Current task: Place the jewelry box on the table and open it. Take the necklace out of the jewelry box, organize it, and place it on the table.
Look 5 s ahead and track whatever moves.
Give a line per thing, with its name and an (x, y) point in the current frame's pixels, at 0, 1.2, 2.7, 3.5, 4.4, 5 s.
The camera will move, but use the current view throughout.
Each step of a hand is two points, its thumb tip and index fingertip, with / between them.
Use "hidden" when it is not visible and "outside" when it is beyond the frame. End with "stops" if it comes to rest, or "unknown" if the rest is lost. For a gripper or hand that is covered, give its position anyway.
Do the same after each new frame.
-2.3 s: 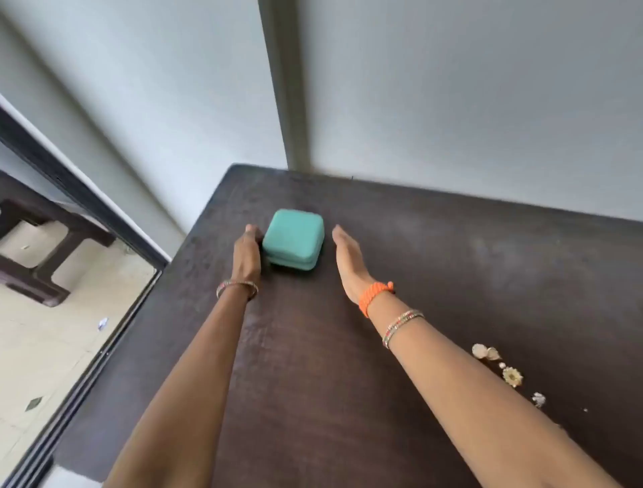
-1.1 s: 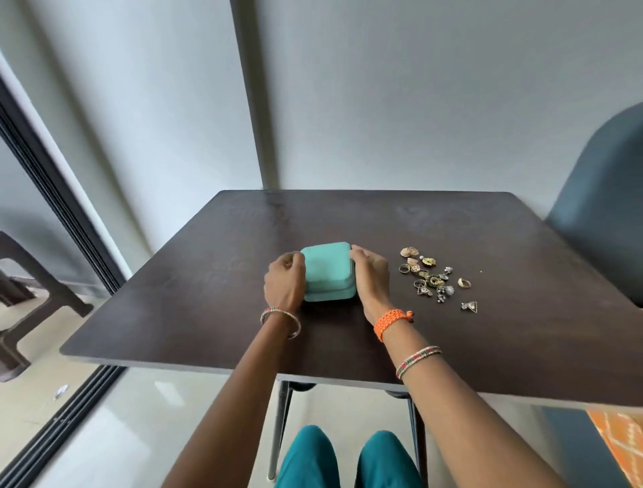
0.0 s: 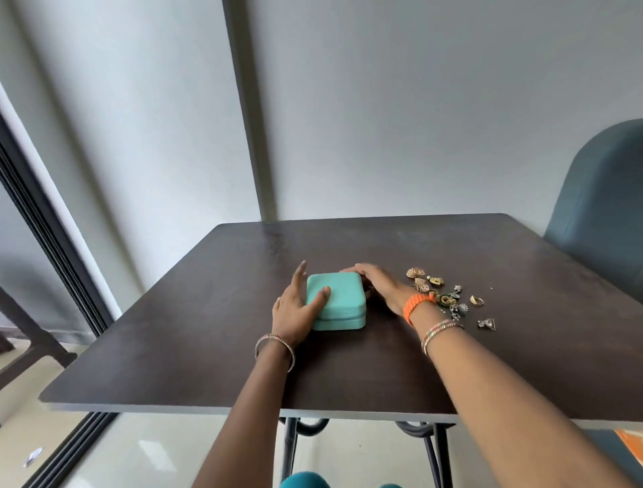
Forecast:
left hand: (329, 287)/(313, 265) (327, 290)/(322, 274) (300, 319)/(292, 335) (306, 283)/(314, 282) (332, 319)/(315, 286) (330, 318)/(315, 287)
right hand: (352, 269)/(339, 277) (379, 308)/(379, 312) (345, 308)/(334, 292) (352, 311)/(334, 292) (343, 244)/(342, 248) (355, 252)/(364, 276)

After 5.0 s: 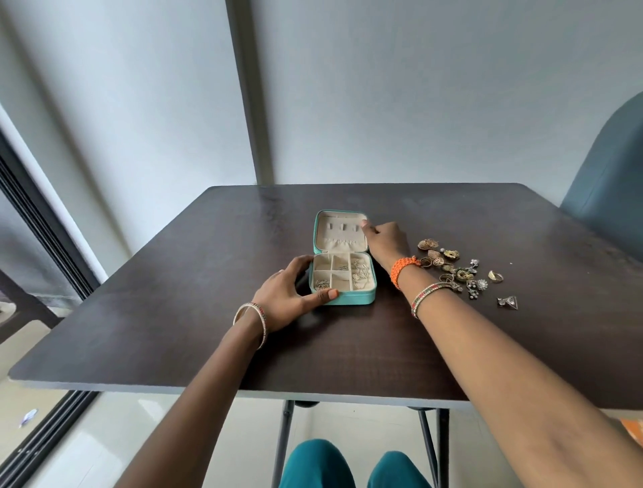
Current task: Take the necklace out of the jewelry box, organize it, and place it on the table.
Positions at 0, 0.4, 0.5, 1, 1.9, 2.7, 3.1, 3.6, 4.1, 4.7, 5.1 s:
teal jewelry box: (343, 269) (343, 267) (343, 267) (342, 267) (308, 273) (317, 276) stops
short silver necklace with small heart pendant: (361, 273) (361, 273) (361, 273) (361, 277) (332, 262) (330, 247) (353, 248) (356, 277) (344, 292) (355, 260) (354, 264)
left hand: (338, 293)/(319, 258) (339, 293)/(318, 258) (338, 293)/(319, 258) (340, 295)/(312, 244) (283, 278)/(286, 268) (331, 243)/(327, 252) (340, 242)/(344, 256) (354, 221)/(352, 232) (360, 230)/(362, 236) (319, 178)/(323, 185) (329, 189)/(350, 189)
right hand: (363, 221)/(373, 247) (373, 223)/(371, 223) (381, 221)/(371, 219) (363, 275)/(355, 271) (334, 254)/(338, 262) (328, 233)/(323, 241) (357, 233)/(358, 237) (372, 236)/(372, 247) (367, 249)/(361, 240) (353, 282)/(340, 282) (351, 301)/(336, 312)

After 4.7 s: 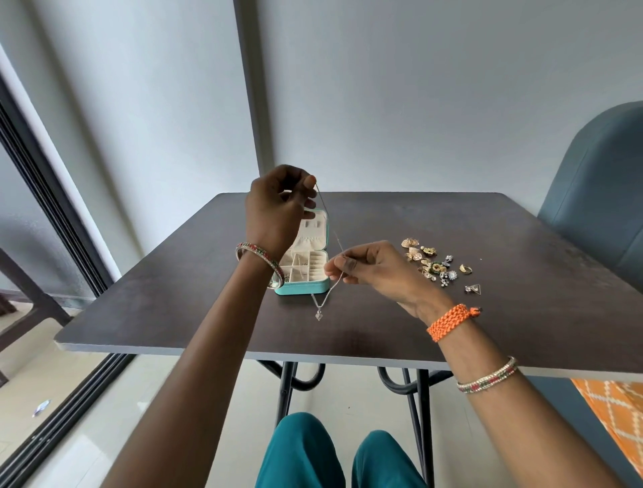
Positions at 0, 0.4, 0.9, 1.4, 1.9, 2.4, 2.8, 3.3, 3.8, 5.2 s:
short silver necklace with small heart pendant: (338, 244) (337, 247) (353, 257) (363, 265) (375, 277) (376, 288) (374, 285) (373, 285) (369, 269) (375, 270)
left hand: (309, 180)/(312, 185) (318, 190)/(334, 189) (313, 217)/(321, 218) (331, 208)/(336, 206) (367, 231)/(369, 226) (393, 258)/(386, 254) (381, 254)/(390, 251) (379, 244)/(385, 220) (361, 227)/(366, 222) (366, 233)/(377, 225)
right hand: (336, 263)/(326, 264) (335, 280)/(323, 289) (374, 287)/(363, 294) (386, 301)/(389, 289) (383, 298)/(392, 283) (381, 300)/(388, 287) (384, 300)/(391, 286) (385, 300)/(393, 287) (387, 295)/(387, 300) (388, 289)/(391, 284)

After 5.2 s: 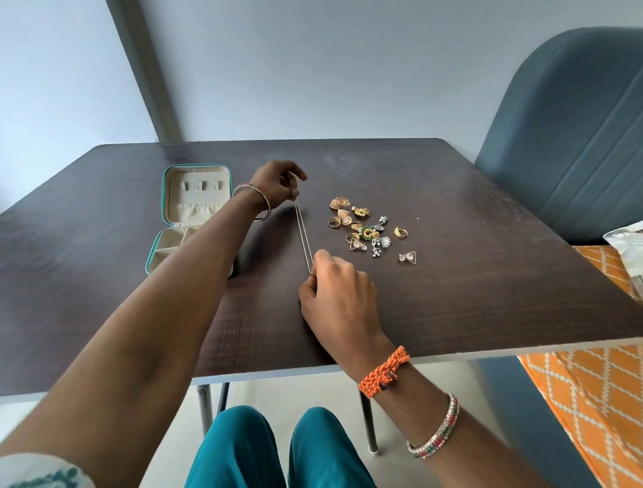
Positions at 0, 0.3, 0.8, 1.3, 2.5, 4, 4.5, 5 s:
long silver necklace with oval pendant: (162, 266) (162, 266) (162, 266) (162, 266) (145, 257) (165, 137) (171, 164) (167, 160)
left hand: (288, 193)/(301, 182) (286, 193)/(303, 184) (292, 187)/(304, 181) (182, 187)/(201, 167) (149, 250)/(156, 237) outside outside outside
right hand: (306, 269)/(310, 263) (307, 269)/(307, 266) (322, 267)/(326, 276) (275, 235)/(270, 246) (150, 234)/(162, 239) (146, 66)/(152, 90) (159, 23)/(181, 58) (320, 152)/(312, 170)

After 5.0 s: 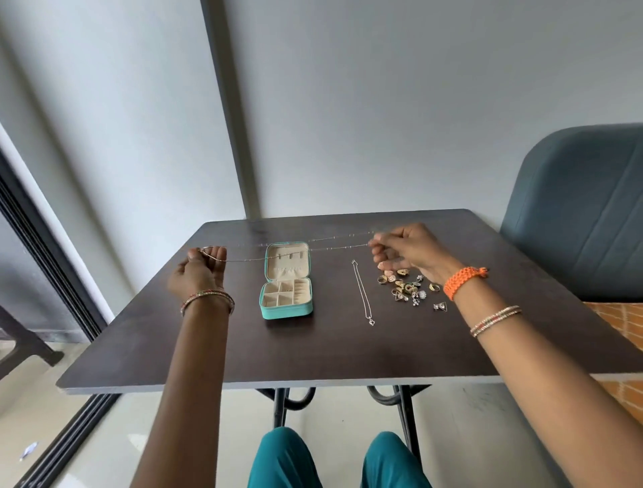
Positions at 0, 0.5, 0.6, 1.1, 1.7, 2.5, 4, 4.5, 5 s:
long silver necklace with oval pendant: (296, 249) (340, 259) (348, 263) (337, 273) (339, 282) stops
thin silver chain necklace: hidden hidden hidden hidden hidden hidden (260, 268) (314, 267) (325, 282)
left hand: (199, 250)/(205, 252) (280, 304)/(283, 312) (304, 311)/(303, 323) (341, 323)/(336, 332) (354, 324)/(340, 336) (273, 272)/(273, 275) (248, 256)/(252, 254) (285, 261)/(287, 264) (312, 308)/(312, 313)
right hand: (376, 239)/(371, 249) (389, 216)/(382, 215) (384, 210)/(379, 212) (338, 230)/(338, 229) (336, 249)/(335, 246) (301, 264)/(297, 265) (249, 245)/(247, 242) (302, 209)/(299, 203) (332, 247)/(329, 244)

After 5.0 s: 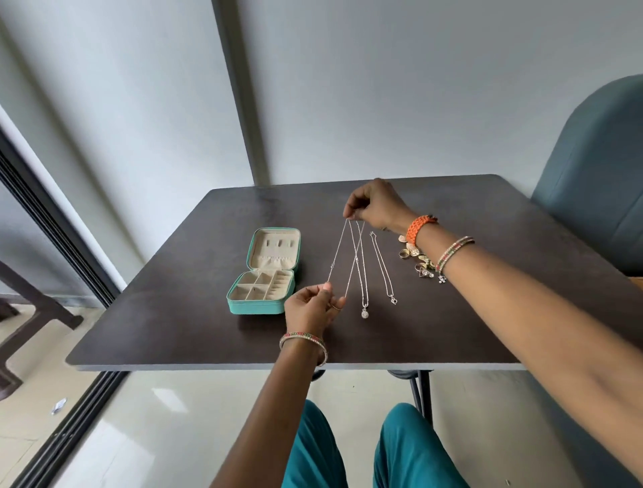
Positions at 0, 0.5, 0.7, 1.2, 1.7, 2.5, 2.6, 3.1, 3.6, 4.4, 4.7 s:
thin silver chain necklace: (344, 258) (337, 269) (340, 272) (336, 252) (327, 227) (319, 307) (325, 270) (335, 276) (356, 272) (335, 263) hidden
left hand: (330, 286)/(331, 292) (333, 286)/(334, 287) (338, 290)/(330, 284) (337, 278)/(323, 273) (292, 215)/(293, 230) (321, 232)/(328, 251) (304, 230)/(308, 245) (289, 237)/(304, 237) (337, 258)/(337, 273) (295, 239)/(307, 237) (334, 238)/(345, 239)
right hand: (352, 218)/(348, 215) (335, 246)/(332, 243) (333, 249)/(330, 247) (328, 210)/(325, 212) (340, 184)/(347, 187) (328, 234)/(324, 259) (347, 236)/(359, 260) (354, 263)/(351, 283) (351, 244)/(351, 244) (365, 258)/(376, 246) (333, 275)/(335, 277)

